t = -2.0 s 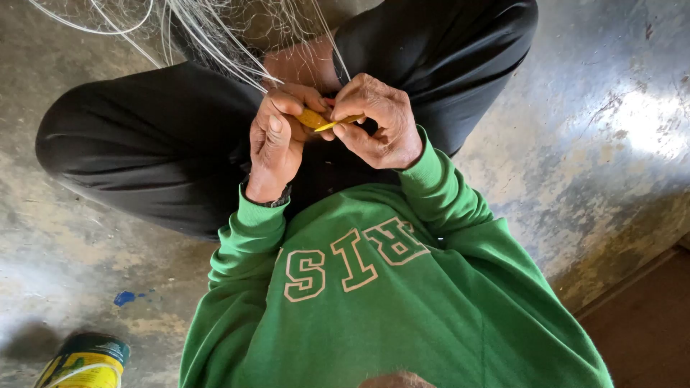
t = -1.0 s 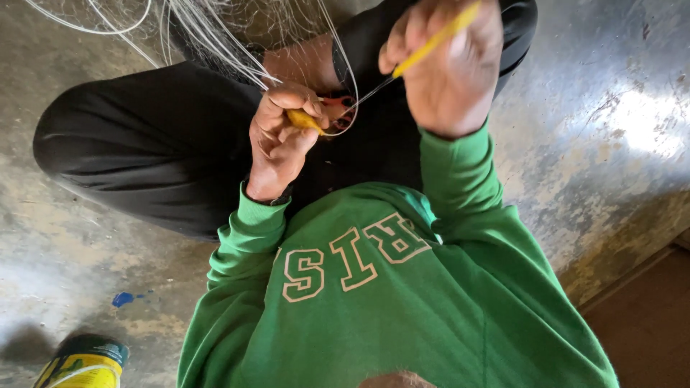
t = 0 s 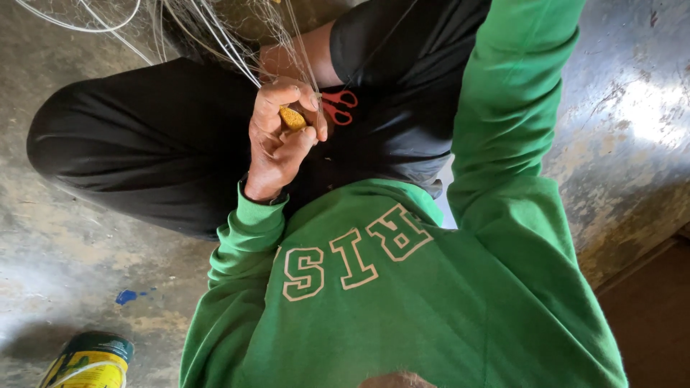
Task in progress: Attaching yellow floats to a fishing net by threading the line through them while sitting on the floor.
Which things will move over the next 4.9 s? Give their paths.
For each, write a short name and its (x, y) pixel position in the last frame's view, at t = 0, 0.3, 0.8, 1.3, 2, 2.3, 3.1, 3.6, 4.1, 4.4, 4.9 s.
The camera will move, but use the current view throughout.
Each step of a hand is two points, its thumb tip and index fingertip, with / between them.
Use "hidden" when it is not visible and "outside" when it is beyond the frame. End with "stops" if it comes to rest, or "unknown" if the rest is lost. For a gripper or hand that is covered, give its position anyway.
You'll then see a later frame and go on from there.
yellow oval float: (291, 117) (289, 118) (294, 117) (302, 127) (309, 150) (321, 146) (316, 141) (313, 127) (300, 126) (307, 144) (310, 154)
yellow netting needle: hidden hidden hidden (321, 170) (331, 167) (340, 160) (363, 193) (387, 350) (334, 222) (309, 108) (296, 128)
fishing net with white line: (229, 38) (229, 39) (224, 34) (193, 23) (218, 31) (229, 28) (221, 21) (225, 23) (220, 27) (221, 29) (212, 35)
left hand: (314, 126)/(299, 95) (312, 122)/(298, 93) (309, 120)/(306, 95) (296, 142)/(272, 90) (297, 136)/(291, 118) (287, 112)/(290, 122) (262, 115)/(272, 125) (305, 122)/(273, 81) (264, 124)/(251, 97) (270, 170)/(257, 109) (241, 162)/(266, 110)

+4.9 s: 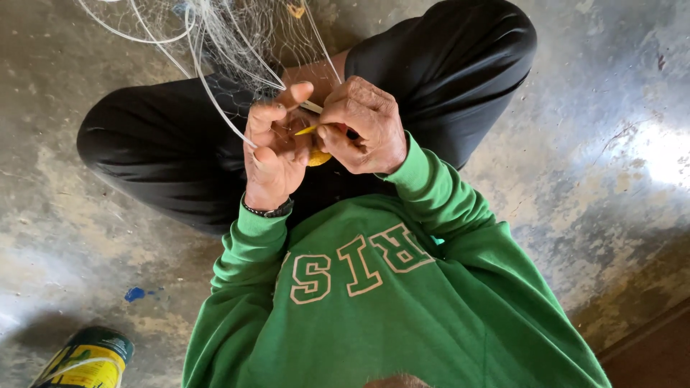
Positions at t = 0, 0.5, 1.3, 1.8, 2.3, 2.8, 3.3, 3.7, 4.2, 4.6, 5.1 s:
yellow oval float: (318, 156) (318, 160) (320, 142) (308, 140) (306, 137) (311, 139) (320, 140) (323, 140) (309, 139) (309, 146) (309, 148)
yellow netting needle: (307, 130) (301, 129) (322, 270) (357, 156) (359, 210) (413, 192) (417, 196) (434, 189) (366, 147) (321, 119) (311, 120)
left hand: (256, 157)/(283, 115) (246, 132)/(287, 108) (278, 123)/(286, 104) (297, 126)/(283, 95) (293, 122)/(274, 81) (300, 123)/(280, 76) (310, 128)/(310, 100) (314, 127)/(314, 99) (274, 135)/(287, 83) (279, 133)/(287, 90) (269, 130)/(288, 90)
right hand: (316, 123)/(318, 126) (310, 135)/(293, 116) (325, 253)/(319, 254) (334, 164)/(329, 143) (330, 202)/(310, 208) (369, 193)/(351, 198) (366, 196)/(345, 197) (375, 194)/(350, 190) (318, 211)/(293, 181) (331, 106)/(335, 109) (320, 109)/(321, 106)

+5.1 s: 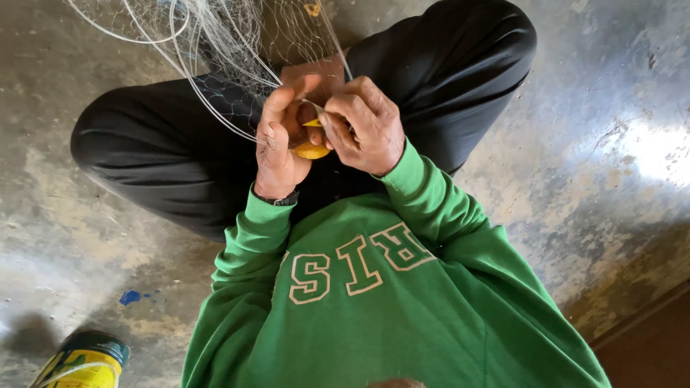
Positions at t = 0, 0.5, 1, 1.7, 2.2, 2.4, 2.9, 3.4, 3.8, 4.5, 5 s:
yellow oval float: (312, 151) (308, 151) (305, 142) (307, 141) (320, 144) (325, 140) (283, 125) (269, 125) (269, 128) (278, 127) (290, 127)
yellow netting needle: (314, 123) (300, 143) (362, 161) (382, 219) (458, 173) (389, 223) (344, 171) (315, 138) stops
red-handled scissors: (314, 106) (314, 106) (314, 106) (314, 106) (314, 106) (314, 106) (314, 106) (320, 109) (320, 128) (313, 128) (323, 130)
fishing net with white line: (239, 50) (240, 49) (239, 47) (242, 48) (248, 44) (247, 42) (228, 44) (222, 44) (221, 42) (227, 40) (238, 37)
left hand: (271, 133)/(290, 92) (282, 125)/(301, 94) (300, 127)/(287, 82) (303, 128)/(287, 80) (316, 132)/(304, 89) (322, 128)/(306, 90) (249, 122)/(248, 72) (237, 131)/(230, 72) (249, 131)/(234, 73) (257, 149)/(246, 78) (282, 155)/(266, 83)
right hand: (323, 112)/(324, 109) (307, 136)/(309, 139) (350, 165)/(347, 141) (362, 213)/(332, 215) (413, 179)/(394, 161) (362, 235)/(332, 192) (312, 166)/(300, 161) (331, 111)/(326, 106) (335, 134)/(336, 126) (314, 128)/(320, 138) (308, 119)/(315, 128)

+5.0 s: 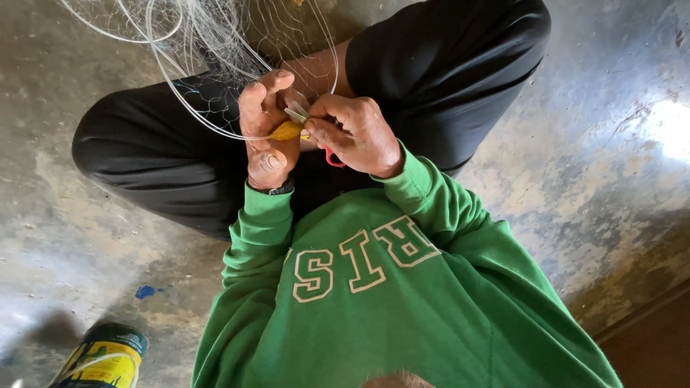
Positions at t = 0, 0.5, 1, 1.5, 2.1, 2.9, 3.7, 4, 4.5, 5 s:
yellow oval float: (286, 131) (285, 132) (287, 132) (307, 118) (318, 117) (312, 106) (320, 100) stops
red-handled scissors: (318, 135) (316, 129) (330, 138) (353, 113) (362, 110) (349, 125) (332, 141) (335, 140) (339, 140) (333, 140)
fishing net with white line: (226, 41) (224, 42) (224, 41) (228, 40) (232, 42) (226, 47) (233, 51) stops
left hand: (279, 160)/(258, 87) (272, 160)/(257, 87) (257, 130)/(257, 79) (268, 102)/(269, 87) (281, 108)/(260, 103) (281, 106)/(259, 114) (305, 114)/(282, 122) (309, 113)/(286, 123) (310, 109)/(286, 118) (304, 109)/(285, 124)
right hand: (305, 122)/(312, 130) (306, 120)/(314, 127) (315, 129)/(314, 132) (359, 91)/(349, 97) (371, 88)/(359, 93) (347, 106)/(342, 115) (322, 130)/(321, 134) (323, 127)/(323, 133) (330, 122)/(327, 127) (323, 128)/(322, 132)

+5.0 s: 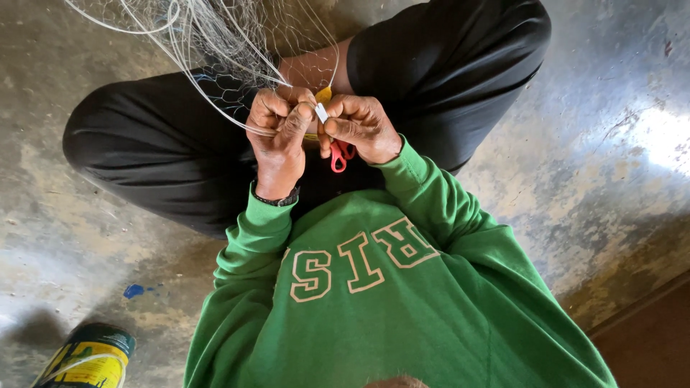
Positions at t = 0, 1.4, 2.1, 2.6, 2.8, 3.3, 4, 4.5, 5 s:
yellow oval float: (323, 96) (324, 95) (325, 98) (328, 105) (330, 108) (332, 111) (333, 118) (336, 125) (337, 123)
red-handled scissors: (334, 138) (333, 138) (330, 142) (351, 138) (353, 141) (354, 141) (363, 124) (363, 124) (367, 120)
left hand: (307, 105)/(286, 119) (310, 106)/(289, 124) (304, 103)/(286, 119) (316, 106)/(289, 126) (322, 112)/(291, 128) (327, 118)/(294, 129) (312, 109)/(290, 116) (286, 107)/(292, 92) (280, 108)/(285, 87)
right hand: (324, 125)/(322, 129) (324, 122)/(324, 130) (321, 130)/(320, 134) (335, 129)/(336, 133) (337, 132)/(338, 133) (337, 135)/(338, 137) (354, 107)/(351, 112) (358, 110)/(351, 115) (364, 103)/(357, 107)

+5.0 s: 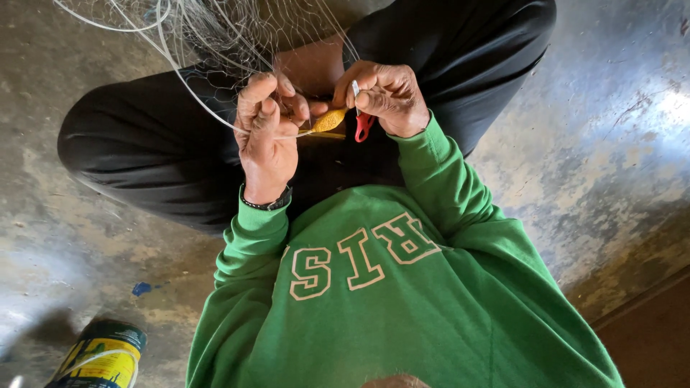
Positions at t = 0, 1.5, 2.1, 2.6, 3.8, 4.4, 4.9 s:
yellow oval float: (329, 120) (66, 172) (122, 157) (12, 185) outside (36, 85) (66, 91)
fishing net with white line: (235, 39) outside outside outside (212, 10) (201, 14) (208, 20)
knotted yellow cord: hidden (197, 13) (227, 34) (287, 57) (240, 79) (291, 64) (257, 44)
left hand: (269, 107)/(273, 84) (45, 182)/(65, 144) (101, 168)/(132, 139) outside/(21, 141) (254, 84)/(253, 87) (238, 101)/(232, 101) (263, 100)/(245, 104)
right hand: (356, 97)/(350, 102) (326, 89)/(319, 81) outside/(224, 18) outside/(337, 2) (294, 79)/(282, 63) (322, 27)/(318, 39) (282, 91)/(271, 79)

